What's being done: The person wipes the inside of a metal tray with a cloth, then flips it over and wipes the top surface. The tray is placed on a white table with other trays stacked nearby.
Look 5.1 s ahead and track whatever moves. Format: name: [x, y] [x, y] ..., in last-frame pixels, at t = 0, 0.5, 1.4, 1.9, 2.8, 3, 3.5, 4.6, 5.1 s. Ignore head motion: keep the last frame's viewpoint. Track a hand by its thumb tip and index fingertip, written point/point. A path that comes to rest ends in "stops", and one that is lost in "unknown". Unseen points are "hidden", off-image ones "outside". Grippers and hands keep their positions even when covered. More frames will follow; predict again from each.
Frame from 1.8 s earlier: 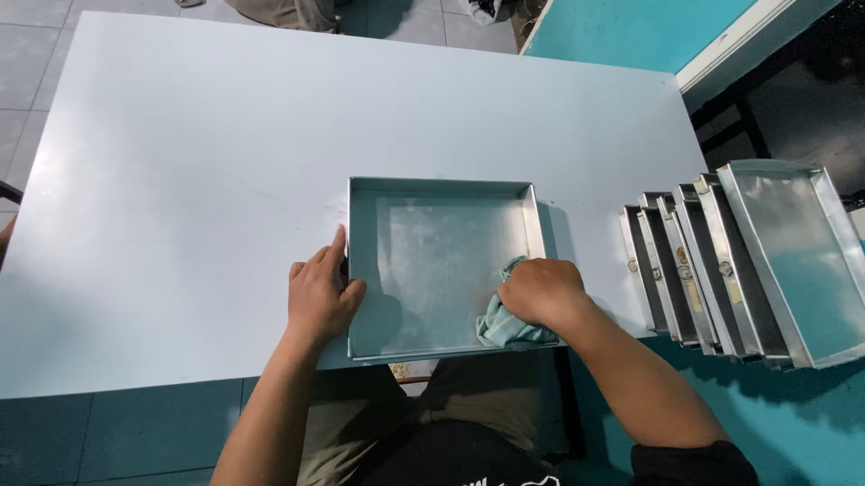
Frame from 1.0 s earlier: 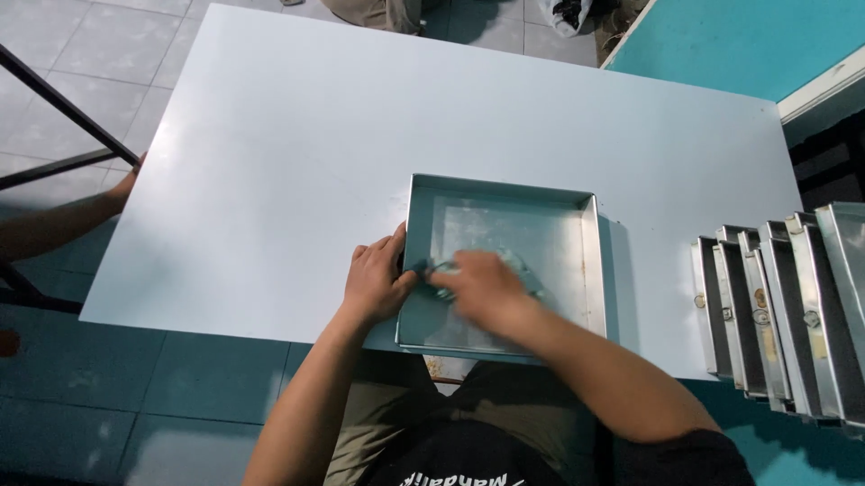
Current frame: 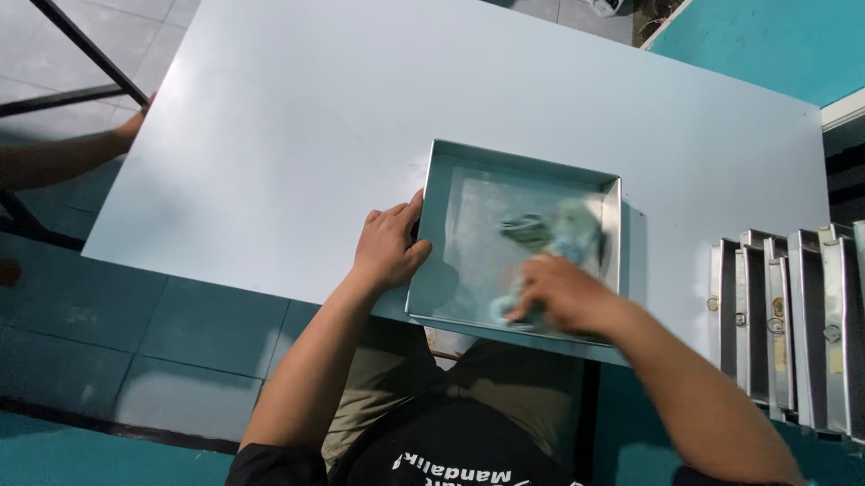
light green cloth: [554, 254] [527, 256] [520, 272] [577, 270] [566, 270] [526, 265] [577, 259] [491, 243] [480, 240]
right hand: [547, 306]/[521, 321] [468, 296]/[455, 305] [442, 291]/[430, 285] [578, 228]/[581, 219] [562, 224]/[567, 217] [464, 255]/[468, 253] [579, 209]/[586, 198] [456, 235]/[457, 229] [454, 176]/[455, 169]

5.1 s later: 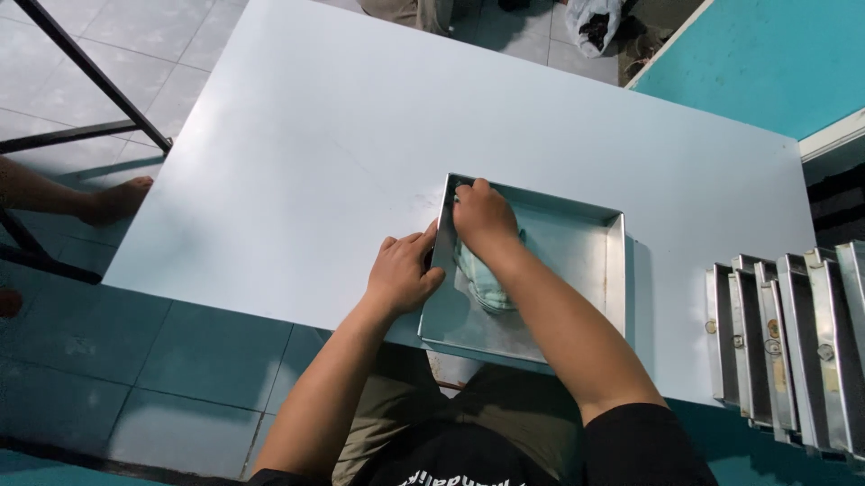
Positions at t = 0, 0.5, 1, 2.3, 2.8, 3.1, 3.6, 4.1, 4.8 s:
square metal tray: [527, 274] [524, 275] [523, 274] [520, 271] [517, 268] [515, 278] [510, 282] [511, 282] [512, 275]
light green cloth: [487, 265] [485, 309] [508, 310] [579, 288] [484, 210] [572, 290] [565, 315] [555, 237] [464, 208]
left hand: [436, 270]/[437, 223] [436, 272]/[433, 223] [498, 324]/[494, 279] [597, 339]/[638, 296] [479, 233]/[492, 203] [576, 322]/[583, 306] [567, 338]/[574, 324] [560, 245]/[559, 235] [458, 227]/[455, 221]
right hand: [462, 204]/[462, 198] [509, 300]/[501, 272] [608, 303]/[612, 278] [618, 303]/[617, 277] [606, 303]/[612, 271] [609, 306]/[609, 272] [604, 301]/[604, 272] [610, 297]/[603, 276] [610, 295]/[608, 275]

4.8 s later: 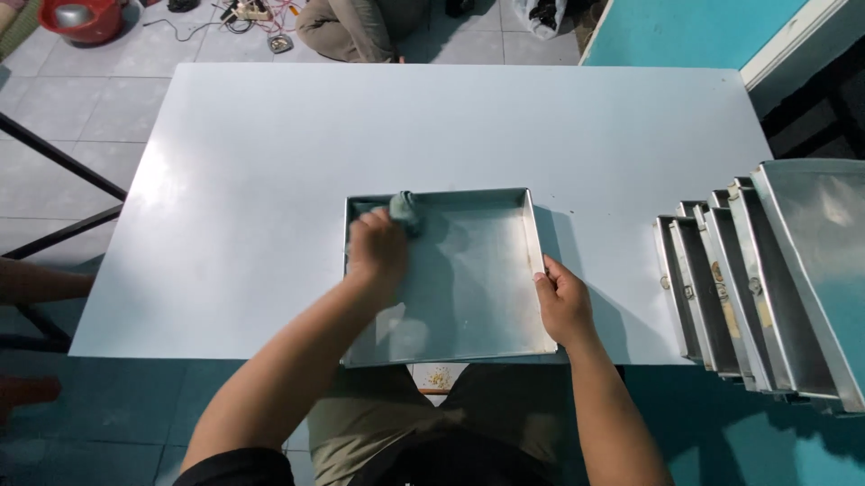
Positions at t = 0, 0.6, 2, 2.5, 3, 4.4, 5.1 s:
light green cloth: [391, 220] [498, 272] [393, 227] [471, 254] [467, 243] [384, 238] [410, 239]
left hand: [388, 240]/[385, 234] [512, 301]/[507, 298] [393, 237]/[390, 229] [456, 278]/[453, 266] [458, 263]/[460, 262] [380, 246]/[377, 239] [403, 265]/[402, 255]

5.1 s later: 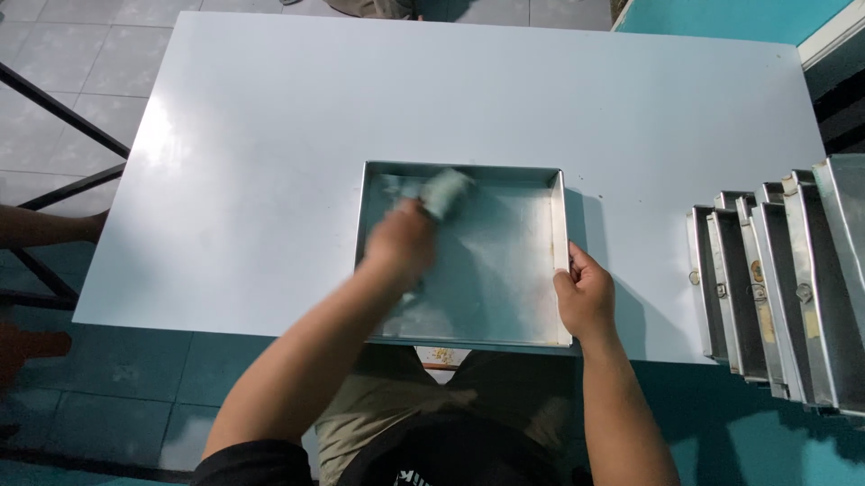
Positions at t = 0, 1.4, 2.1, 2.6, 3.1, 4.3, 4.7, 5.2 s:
light green cloth: [426, 216] [531, 267] [517, 241] [399, 214] [531, 259] [414, 249] [521, 317] [445, 306]
left hand: [418, 243]/[417, 233] [516, 307]/[515, 305] [503, 266]/[501, 262] [390, 217]/[384, 213] [514, 310]/[521, 299] [381, 254]/[404, 251] [493, 326]/[517, 324] [403, 311]/[427, 310]

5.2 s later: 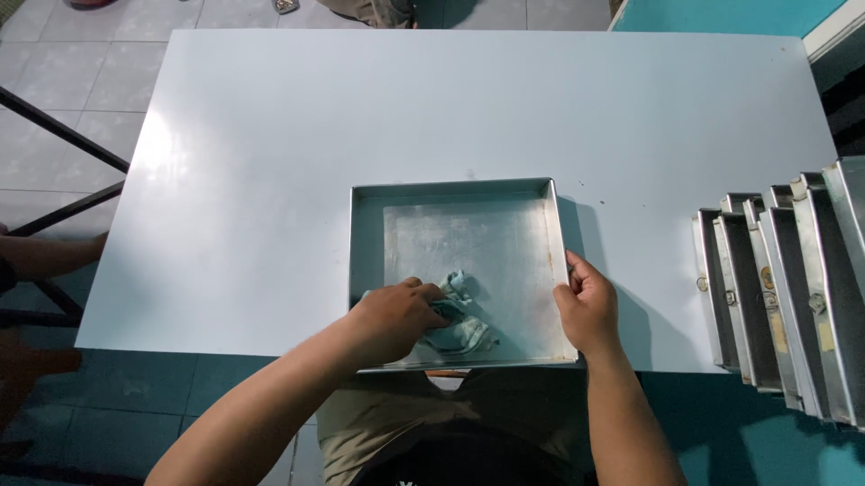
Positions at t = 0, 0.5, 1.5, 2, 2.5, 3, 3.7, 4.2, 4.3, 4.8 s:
light green cloth: [450, 323] [533, 303] [386, 295] [512, 312] [386, 254] [517, 289] [489, 304] [503, 257] [499, 255] [428, 263]
left hand: [407, 329]/[431, 327] [525, 314]/[531, 306] [370, 298]/[366, 289] [516, 344]/[509, 338] [380, 253]/[378, 252] [501, 321]/[522, 278] [379, 265]/[374, 217] [378, 266]/[379, 256] [379, 267]/[379, 258] [385, 261]/[377, 258]
right hand: [562, 290]/[561, 254] [563, 290]/[564, 252] [558, 295]/[557, 261] [561, 294]/[559, 258] [556, 295]/[558, 257] [564, 284]/[565, 252] [508, 303]/[544, 254] [503, 229]/[522, 197] [486, 226]/[509, 194] [404, 239]/[400, 213]

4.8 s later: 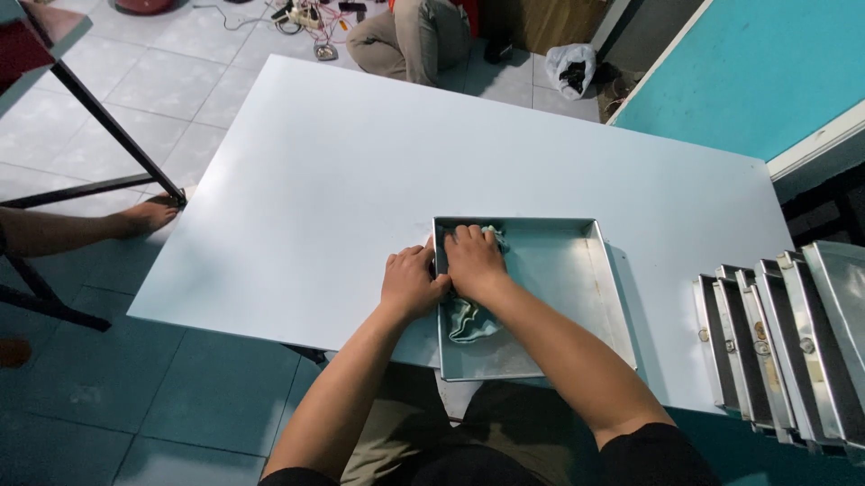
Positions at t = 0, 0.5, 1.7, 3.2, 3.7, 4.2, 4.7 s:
light green cloth: [473, 286] [494, 313] [549, 303] [559, 295] [467, 302] [561, 293] [466, 303]
left hand: [450, 274]/[437, 273] [445, 273]/[439, 258] [442, 274]/[436, 251] [442, 276]/[435, 246] [443, 273]/[437, 250] [439, 278]/[435, 248] [441, 272]/[432, 239]
right hand: [454, 262]/[452, 240] [483, 325]/[468, 305] [532, 288]/[515, 260] [537, 286]/[538, 249] [438, 328]/[445, 284] [534, 280]/[538, 244] [446, 309]/[443, 261]

